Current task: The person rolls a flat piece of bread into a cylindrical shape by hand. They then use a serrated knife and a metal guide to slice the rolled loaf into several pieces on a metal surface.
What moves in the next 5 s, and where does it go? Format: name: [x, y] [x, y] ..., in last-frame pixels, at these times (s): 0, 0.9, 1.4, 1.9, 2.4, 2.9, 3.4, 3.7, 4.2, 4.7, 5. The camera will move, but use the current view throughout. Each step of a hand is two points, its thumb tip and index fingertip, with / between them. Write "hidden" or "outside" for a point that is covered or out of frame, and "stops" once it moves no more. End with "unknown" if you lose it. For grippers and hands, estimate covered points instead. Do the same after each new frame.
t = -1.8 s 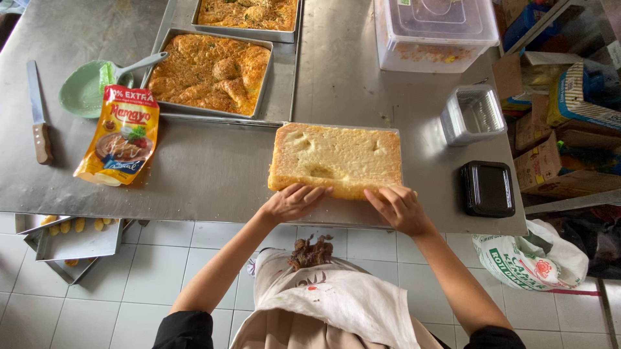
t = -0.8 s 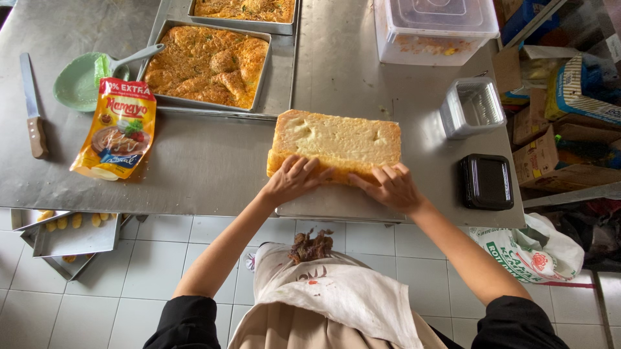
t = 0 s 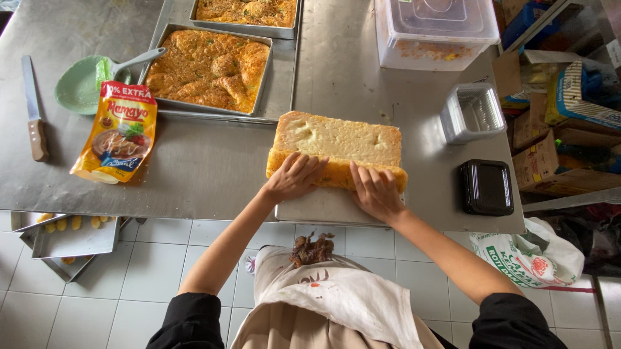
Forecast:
golden bread sheet / roll: [337, 153] [345, 150] [343, 148] [341, 173] [343, 163] [342, 147] [337, 142] [337, 142] [342, 143] [346, 149] [346, 150]
left hand: [319, 183]/[326, 159] [323, 162]/[338, 146] [324, 173]/[334, 149] [307, 183]/[316, 157] [307, 169]/[319, 135] [295, 178]/[314, 116] [296, 172]/[309, 115] [298, 171]/[308, 115] [303, 169]/[313, 120] [324, 183]/[339, 116] [324, 169]/[341, 124]
right hand: [357, 182]/[352, 164] [359, 175]/[354, 167] [365, 166]/[360, 140] [365, 199]/[358, 160] [370, 170]/[362, 148] [358, 152]/[358, 119] [355, 177]/[351, 116] [353, 175]/[351, 117] [363, 169]/[353, 120] [363, 180]/[354, 131] [361, 178]/[356, 130]

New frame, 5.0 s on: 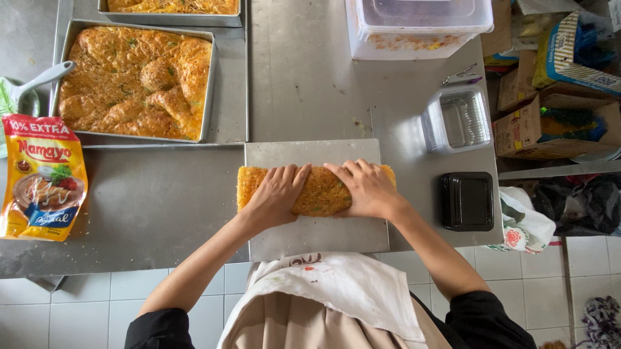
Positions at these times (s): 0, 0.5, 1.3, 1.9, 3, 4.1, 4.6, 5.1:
flat metal ruler: hidden hidden hidden hidden [388, 158] [395, 179] [398, 176] [406, 172]
left hand: [292, 212]/[308, 163] [256, 240]/[262, 157] [267, 241]/[262, 161] [296, 227]/[281, 150] [297, 251]/[293, 176] [282, 243]/[276, 183] [286, 238]/[274, 181] [286, 240]/[277, 181]
right hand: [335, 220]/[326, 164] [375, 228]/[365, 155] [351, 234]/[352, 164] [348, 220]/[349, 167] [396, 146]/[404, 139] [391, 153]/[401, 145] [396, 160]/[406, 156] [403, 185]/[410, 174]

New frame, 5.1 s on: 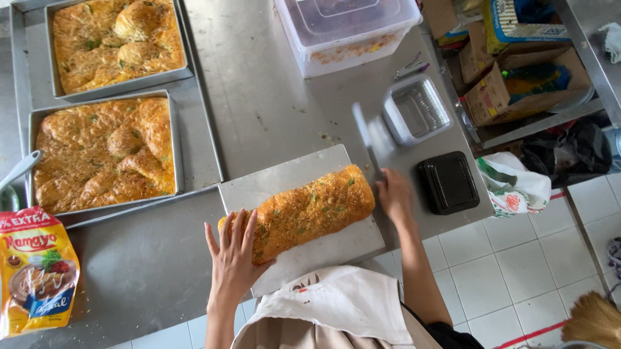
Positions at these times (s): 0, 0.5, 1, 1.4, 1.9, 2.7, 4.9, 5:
golden bread sheet / roll: [297, 212] [283, 219] [283, 224] [281, 223] [285, 219] [286, 213] [277, 236] [277, 236]
flat metal ruler: [377, 170] [416, 174] [306, 209] [309, 215] [309, 215] [303, 216] [300, 232] [300, 232]
left hand: [278, 264]/[254, 211] [265, 266]/[206, 225] [273, 261]/[249, 244] [273, 260]/[255, 242] [274, 257]/[256, 241] [272, 254]/[256, 239] outside/[3, 306] [94, 293]/[113, 277]
right hand: [378, 182]/[382, 170] [363, 192]/[389, 160] [274, 225]/[283, 211] [363, 180]/[360, 181] [377, 181]/[377, 183] [381, 179]/[379, 179] [347, 276]/[342, 267] [313, 273]/[312, 255]

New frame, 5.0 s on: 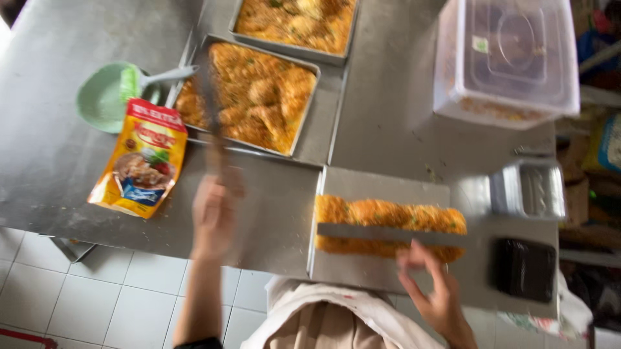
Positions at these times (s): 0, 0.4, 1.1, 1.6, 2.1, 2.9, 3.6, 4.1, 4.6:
golden bread sheet / roll: [390, 228] [390, 228] [377, 229] [381, 231] [385, 229] stops
serrated knife with wooden handle: [212, 121] [571, 231] [515, 209] [509, 200] [485, 201] [543, 219] [577, 234] [509, 259] [567, 311]
left hand: [226, 195]/[235, 190] [413, 284]/[422, 272] [451, 201]/[445, 207] [447, 202]/[445, 201] [372, 272]/[378, 239] [365, 264]/[373, 239] [364, 255]/[372, 237] [365, 253]/[374, 240] [362, 251]/[366, 238]
right hand: [404, 278]/[414, 261] [406, 254]/[415, 260] [396, 267]/[409, 260] [408, 251]/[411, 253] [385, 261]/[408, 247] [458, 247]/[478, 256] [520, 276]/[538, 271] [522, 335]/[555, 317] outside

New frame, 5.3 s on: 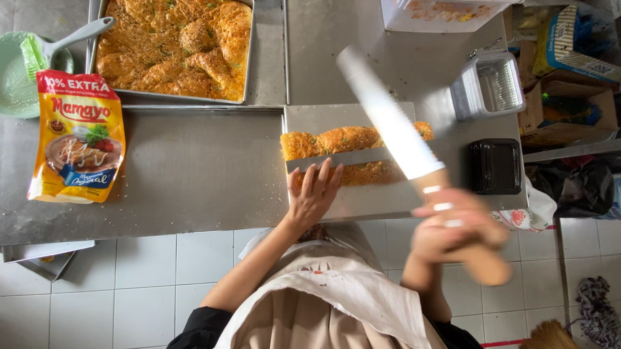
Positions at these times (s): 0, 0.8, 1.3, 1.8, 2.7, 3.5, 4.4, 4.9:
serrated knife with wooden handle: [417, 160] [337, 189] [374, 164] [395, 177] [342, 187] [336, 188] [334, 192] [344, 199]
left hand: [339, 183]/[339, 166] [333, 185]/[329, 173] [337, 185]/[332, 170] [340, 188]/[332, 169] [326, 193]/[324, 174] [333, 189]/[329, 166] [327, 185]/[327, 165] [328, 186]/[327, 166]
right hand: [466, 229]/[475, 204] [341, 237]/[353, 229] [382, 237]/[418, 217] [440, 219]/[444, 212] [333, 221]/[355, 225] [320, 229]/[344, 231] [322, 234]/[343, 236] [331, 243]/[353, 245]

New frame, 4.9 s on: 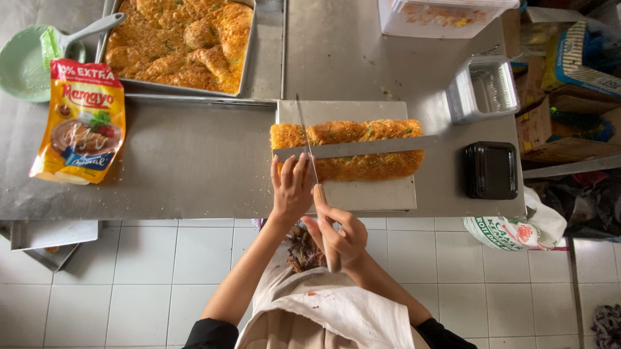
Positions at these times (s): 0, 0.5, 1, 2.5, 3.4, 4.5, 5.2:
golden bread sheet / roll: [347, 150] [347, 150] [347, 150] [339, 153] [336, 156] [338, 153] [338, 171]
serrated knife with wooden handle: [316, 178] [474, 224] [471, 270] [415, 259] [415, 256] [398, 234] [390, 215]
left hand: [313, 176]/[310, 156] [325, 182]/[314, 158] [324, 183]/[313, 157] [413, 125]/[394, 113] [416, 140]/[402, 133] [384, 130]/[352, 146] [322, 175]/[305, 145]
right hand: [303, 221]/[323, 221] [513, 296]/[515, 283] [432, 179]/[461, 169] [361, 193]/[374, 191] [360, 194]/[380, 191] [335, 195]/[348, 184] [370, 207]/[377, 203]

